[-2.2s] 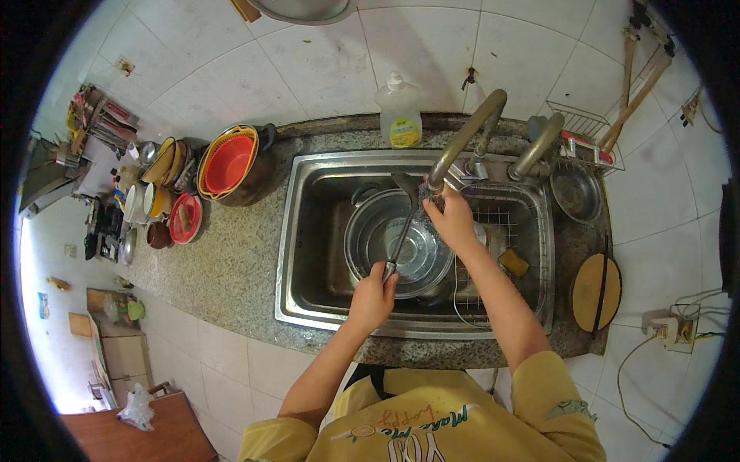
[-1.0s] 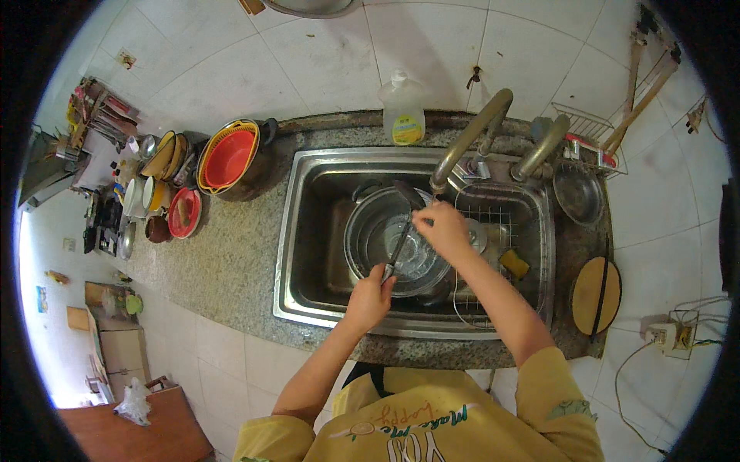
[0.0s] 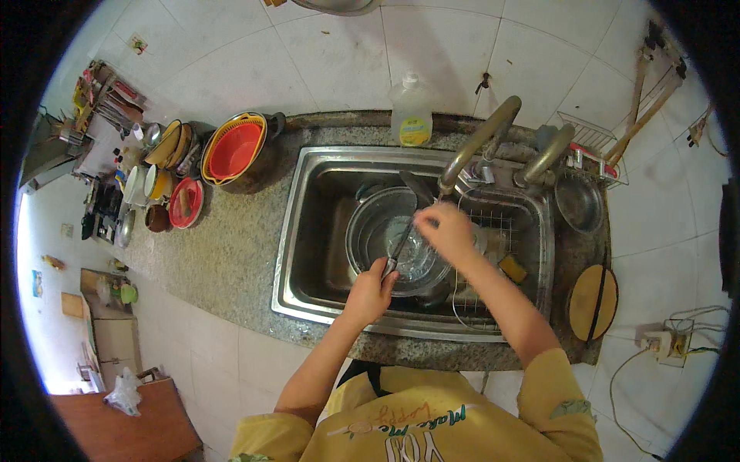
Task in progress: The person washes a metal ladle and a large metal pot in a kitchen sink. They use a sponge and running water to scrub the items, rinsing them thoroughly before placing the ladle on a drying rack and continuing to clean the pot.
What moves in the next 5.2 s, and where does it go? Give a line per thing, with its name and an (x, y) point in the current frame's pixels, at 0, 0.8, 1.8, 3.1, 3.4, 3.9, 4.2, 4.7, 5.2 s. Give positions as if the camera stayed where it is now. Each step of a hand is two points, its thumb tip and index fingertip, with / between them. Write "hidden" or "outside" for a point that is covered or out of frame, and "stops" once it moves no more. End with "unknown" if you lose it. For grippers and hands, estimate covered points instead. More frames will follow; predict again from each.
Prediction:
metal ladle: (407, 231) (430, 249) (417, 235) (418, 244) (422, 257) (406, 240) (415, 238) (410, 246) (414, 245)
steel wool scrubber: hidden hidden (456, 209) hidden hidden hidden (443, 208) (432, 207) (421, 205)
left hand: (395, 274)/(387, 263) (405, 293)/(398, 280) (390, 284)/(387, 274) (392, 276)/(413, 272) (401, 283)/(419, 283) (380, 278)/(399, 271) (389, 275)/(411, 269) (389, 283)/(410, 278) (391, 277)/(412, 273)
right hand: (420, 219)/(423, 216) (411, 196)/(412, 194) (462, 183)/(450, 182) (437, 217)/(410, 196) (434, 240)/(419, 241) (419, 211)/(420, 195) (443, 194)/(458, 193) (432, 202)/(443, 185) (430, 222)/(419, 209)

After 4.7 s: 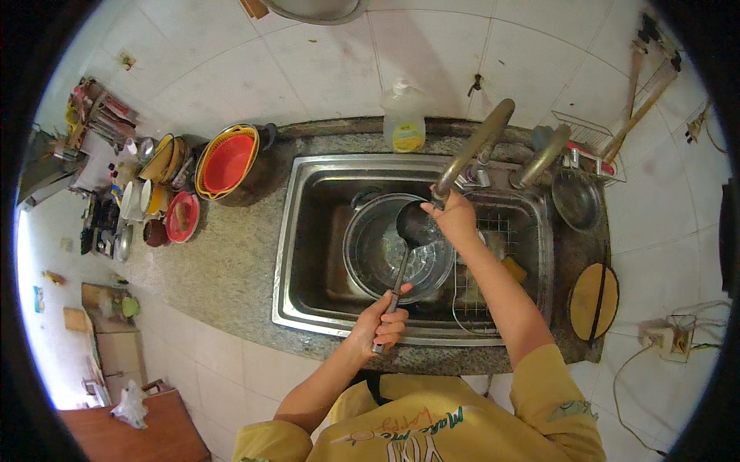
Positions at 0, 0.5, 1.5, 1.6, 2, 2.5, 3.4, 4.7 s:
metal ladle: (406, 255) (410, 254) (407, 262) (402, 255) (405, 256) (399, 245) (401, 245) (382, 248)
steel wool scrubber: (427, 214) (415, 213) (427, 215) (433, 204) (437, 212) (413, 230) (439, 204) (414, 242)
left hand: (387, 293)/(407, 287) (389, 287)/(410, 282) (386, 298)/(405, 298) (380, 295)/(402, 293) (392, 294)/(413, 291) (395, 291)/(410, 299) (391, 294)/(399, 304) (370, 286)/(383, 289)
right hand: (426, 209)/(437, 191) (425, 230)/(414, 217) (429, 226)/(428, 210) (427, 210)/(435, 203) (431, 208)/(436, 209) (409, 221)/(405, 222) (435, 208)/(441, 188) (406, 251)/(422, 230)

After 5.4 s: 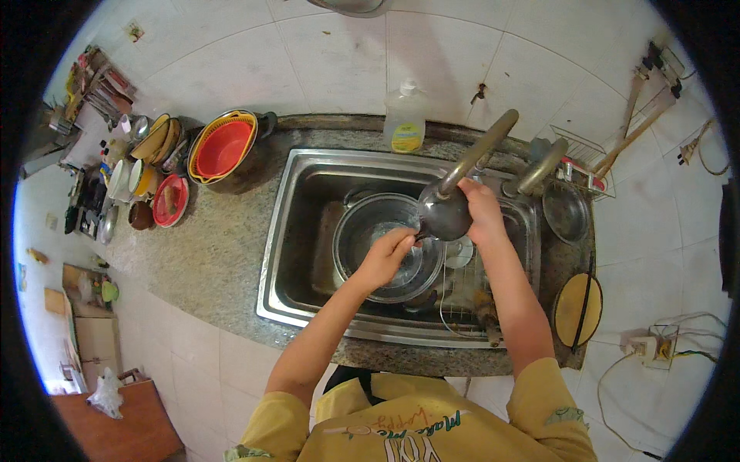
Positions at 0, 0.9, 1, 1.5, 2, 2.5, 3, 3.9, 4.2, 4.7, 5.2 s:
metal ladle: (430, 226) (414, 221) (415, 220) (409, 214) (417, 230) (420, 212) (444, 209) (405, 231) (415, 236) (416, 218) (437, 197)
left hand: (412, 241)/(415, 238) (406, 238)/(414, 228) (407, 237)/(415, 226) (412, 236)/(415, 237) (414, 242)/(412, 233) (415, 224)/(419, 215) (425, 214)/(428, 223) (402, 241)/(402, 242) (411, 238)/(409, 240) (404, 226)/(405, 230) (424, 209)/(428, 210)
right hand: (459, 174)/(449, 182) (462, 203)/(458, 186) (463, 203)/(458, 186) (411, 206)/(420, 183) (419, 185)/(418, 196) (461, 199)/(449, 200) (470, 219)/(463, 220) (402, 210)/(411, 209) (398, 208)/(412, 215) (449, 196)/(443, 193) (453, 216)/(452, 222)

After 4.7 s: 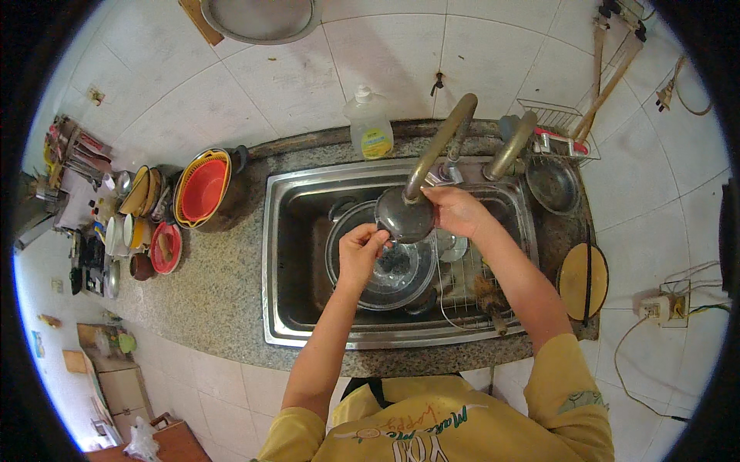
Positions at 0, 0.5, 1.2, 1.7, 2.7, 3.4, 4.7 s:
metal ladle: (397, 223) (413, 197) (416, 230) (400, 228) (416, 196) (431, 214) (464, 211)
left hand: (386, 233)/(388, 236) (402, 212)/(407, 213) (409, 239)/(398, 246) (402, 235)/(396, 245) (407, 212)/(409, 215) (413, 191)/(411, 195) (396, 235)/(391, 226)
right hand: (426, 194)/(419, 192) (432, 214)/(432, 220) (435, 172)/(429, 191) (380, 206)/(396, 208) (433, 202)/(431, 208) (448, 194)/(437, 192) (522, 193)/(513, 192)

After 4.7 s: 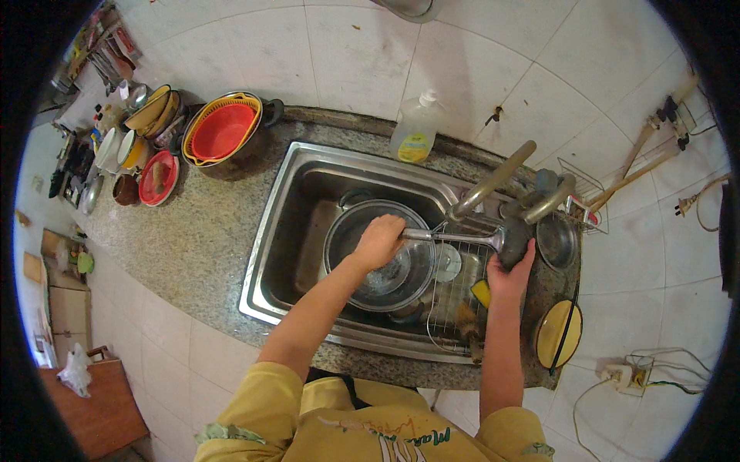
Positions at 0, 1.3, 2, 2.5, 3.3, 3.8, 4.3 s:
metal ladle: (479, 240) (426, 229) (421, 246) (403, 249) (421, 235) (428, 227) (428, 230)
left hand: (406, 242)/(405, 231) (411, 242)/(403, 231) (405, 254)/(395, 256) (404, 256)/(393, 258) (400, 251)/(395, 253) (409, 227)/(412, 242) (422, 196)/(415, 189)
right hand: (535, 241)/(526, 237) (473, 210)/(451, 206) (456, 210)/(447, 207) (412, 230)/(422, 235) (468, 219)/(456, 217) (469, 221)/(457, 208) (429, 242)/(426, 225)

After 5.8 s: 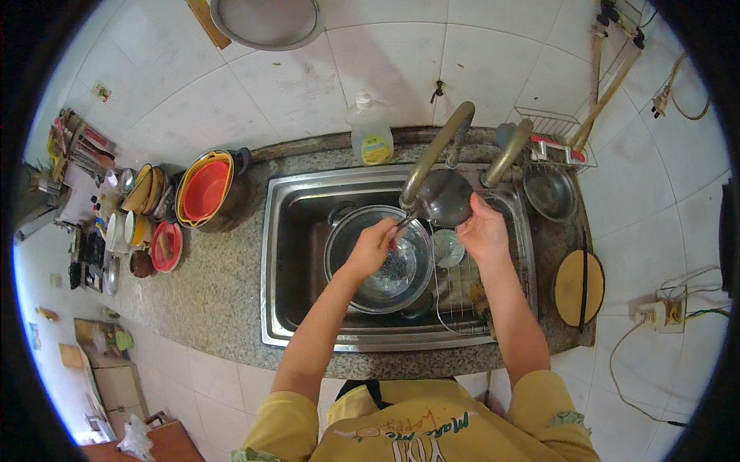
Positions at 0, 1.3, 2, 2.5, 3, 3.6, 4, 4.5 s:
metal ladle: (423, 208) (402, 238) (392, 237) (387, 241) (417, 224) (438, 220) (365, 235) (372, 314)
left hand: (395, 230)/(397, 234) (409, 260)/(399, 257) (382, 238)/(381, 234) (384, 250)/(377, 255) (416, 222)/(408, 235) (372, 250)/(368, 240) (345, 239)/(344, 234) (372, 284)/(378, 268)
right hand: (473, 195)/(461, 187) (421, 195)/(415, 201) (424, 230)/(427, 216) (409, 221)/(419, 218) (435, 228)/(436, 226) (472, 219)/(470, 218) (400, 225)/(389, 236) (453, 191)/(441, 179)

